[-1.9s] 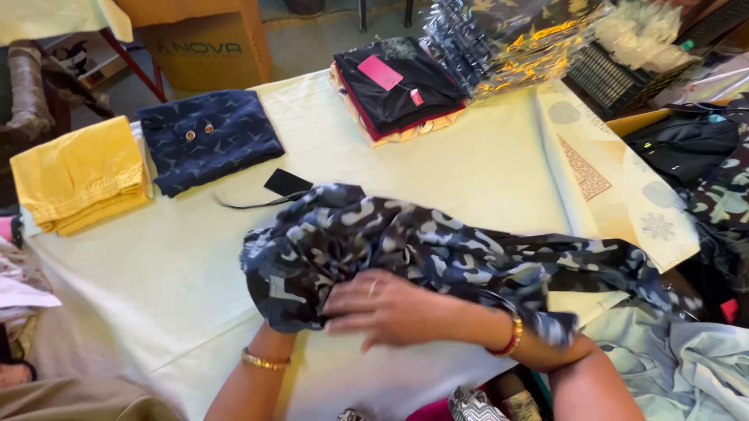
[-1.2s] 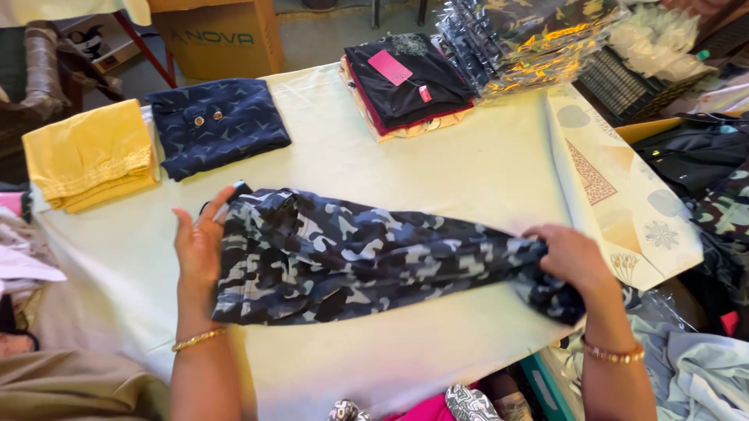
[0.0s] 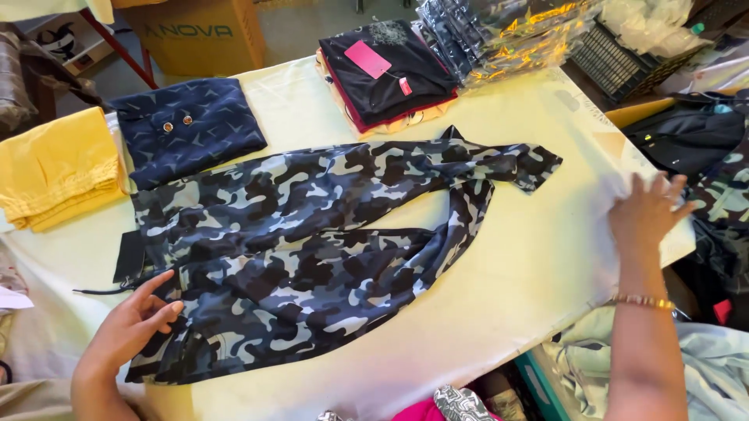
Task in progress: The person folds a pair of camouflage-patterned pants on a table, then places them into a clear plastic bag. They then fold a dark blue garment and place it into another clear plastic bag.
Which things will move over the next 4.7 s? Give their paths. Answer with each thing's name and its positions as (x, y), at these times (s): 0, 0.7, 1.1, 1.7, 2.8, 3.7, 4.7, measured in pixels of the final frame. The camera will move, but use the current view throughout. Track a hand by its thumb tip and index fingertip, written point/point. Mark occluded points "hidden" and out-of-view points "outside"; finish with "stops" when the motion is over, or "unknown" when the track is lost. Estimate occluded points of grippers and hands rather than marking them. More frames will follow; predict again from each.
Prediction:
blue-grey camouflage pants: (322, 240) (326, 238) (317, 240) (318, 236) (347, 236) (344, 232) (340, 249)
left hand: (180, 305)/(171, 274) (173, 296)/(132, 264) (153, 331)/(154, 292) (236, 224)/(230, 202) (207, 216)/(206, 199) (191, 219)/(187, 198) (136, 376)/(142, 355)
right hand: (608, 196)/(629, 173) (506, 193)/(491, 155) (512, 133)/(500, 120) (508, 139)/(502, 131) (515, 136)/(519, 112) (529, 116)/(517, 99) (596, 173)/(581, 166)

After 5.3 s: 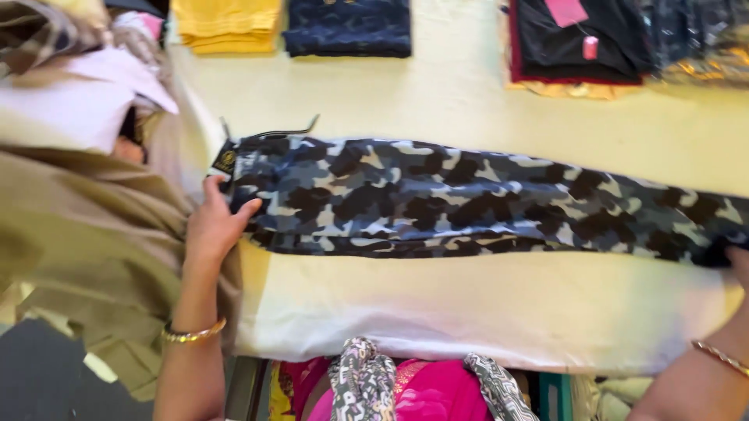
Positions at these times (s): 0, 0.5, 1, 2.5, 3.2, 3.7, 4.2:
blue-grey camouflage pants: (468, 201) (479, 201) (486, 58) (437, 176) (448, 178) (464, 182) (460, 167)
left hand: (257, 201)/(219, 178) (251, 154)/(249, 144) (230, 43)/(236, 30) (452, 132)/(459, 116) (449, 120)/(444, 112) (497, 167)/(517, 132) (414, 189)/(424, 142)

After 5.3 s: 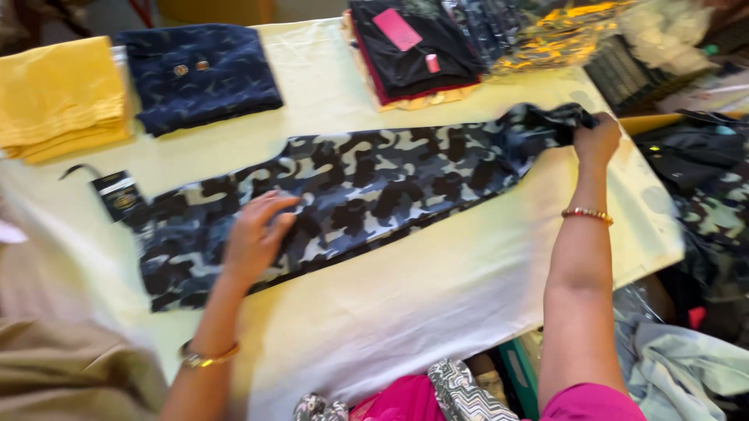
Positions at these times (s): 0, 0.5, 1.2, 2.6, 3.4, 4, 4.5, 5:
blue-grey camouflage pants: (357, 196) (354, 193) (351, 189) (394, 195) stops
left hand: (291, 216)/(292, 201) (305, 223)/(295, 182) (312, 214)/(300, 177) (140, 232)/(155, 183) (143, 217)/(159, 193) (148, 206)/(137, 192) (216, 232)/(177, 203) (204, 237)/(191, 223)
right hand: (572, 120)/(582, 119) (350, 264)/(327, 223) (533, 135)/(553, 110) (379, 208)/(362, 188) (224, 287)/(182, 256) (238, 188)/(239, 192) (234, 182)/(234, 183) (215, 232)/(205, 221)

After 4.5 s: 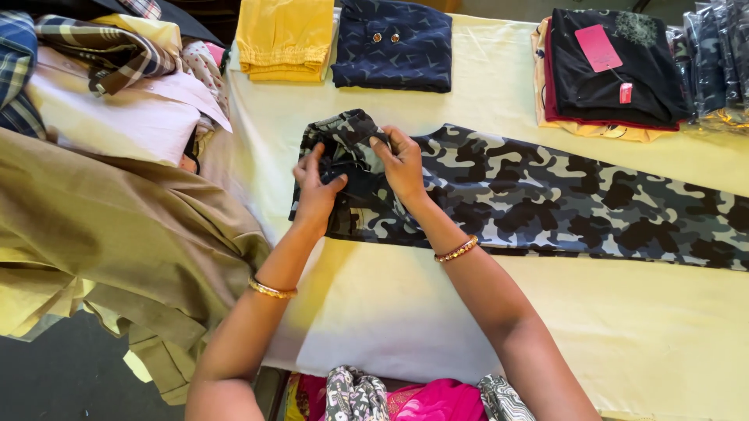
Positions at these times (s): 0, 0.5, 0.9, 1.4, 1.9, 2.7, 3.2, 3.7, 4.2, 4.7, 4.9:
blue-grey camouflage pants: (515, 199) (514, 197) (514, 197) (515, 195) (494, 198) (498, 198) (487, 198) (443, 201) (428, 196) (425, 196) (422, 195)
left hand: (342, 177)/(323, 144) (331, 180)/(326, 165) (320, 176)/(300, 147) (318, 186)/(308, 144) (376, 188)/(363, 150) (493, 175)/(497, 139) (499, 173)/(503, 159) (495, 198)/(508, 159) (375, 192)/(383, 151) (385, 184)/(383, 146) (416, 203)/(412, 161)
right hand: (373, 139)/(372, 139) (344, 173)/(341, 161) (333, 231)/(330, 209) (504, 215)/(509, 179) (640, 218)/(665, 184) outside (711, 192)/(741, 186) (590, 189)/(603, 166) (543, 206)/(559, 166) (528, 208)/(554, 162) (526, 210)/(552, 162)

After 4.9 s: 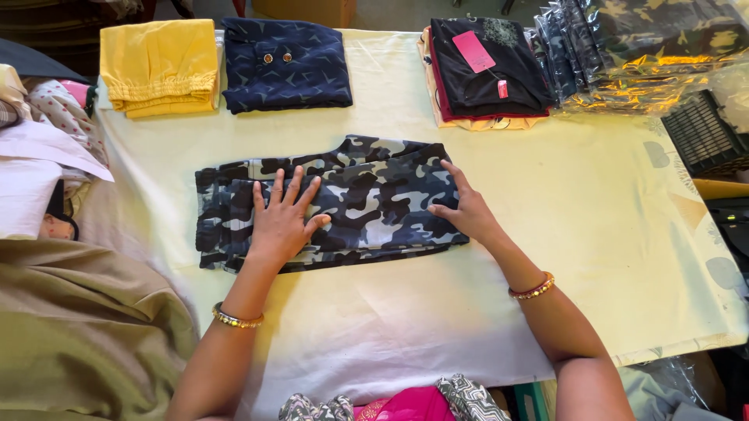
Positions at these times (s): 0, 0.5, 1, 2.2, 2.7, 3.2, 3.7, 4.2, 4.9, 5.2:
blue-grey camouflage pants: (334, 208) (330, 209) (289, 209) (288, 205) (281, 204) (348, 123) (350, 205) (356, 199) stops
left hand: (329, 217)/(318, 176) (309, 195)/(303, 171) (247, 181)/(238, 158) (229, 192)/(199, 159) (234, 180)/(213, 167) (335, 176)/(344, 125) (367, 211)/(360, 175) (369, 212)/(362, 176) stops
right hand: (431, 207)/(444, 160) (432, 196)/(428, 163) (296, 218)/(287, 162) (333, 192)/(347, 152) (329, 187)/(347, 139) (424, 100)/(440, 62) (382, 241)/(368, 207) (674, 301)/(695, 296) (589, 352)/(604, 341) (572, 347)/(586, 324)

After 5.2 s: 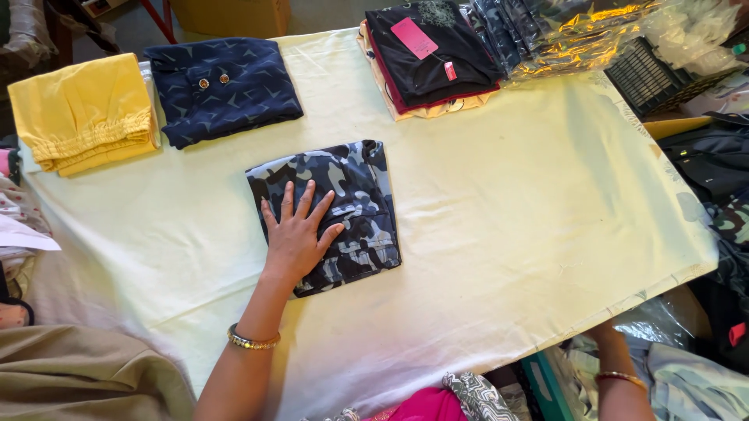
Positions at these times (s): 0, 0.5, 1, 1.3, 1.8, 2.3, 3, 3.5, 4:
clear plastic bag: (653, 322) (657, 313) (671, 321) (693, 306) hidden hidden (327, 198) (340, 252) (365, 253)
left hand: (341, 226)/(330, 193) (336, 225)/(325, 192) (337, 228)/(325, 195) (338, 226)/(325, 194) (335, 228)/(324, 196) (340, 225)/(328, 192) (241, 187)/(279, 163) (326, 212)/(308, 163) (368, 248)/(365, 205)
right hand: (565, 306)/(573, 282) (598, 291)/(633, 290) (620, 300)/(636, 310) (665, 308)/(674, 307) unknown

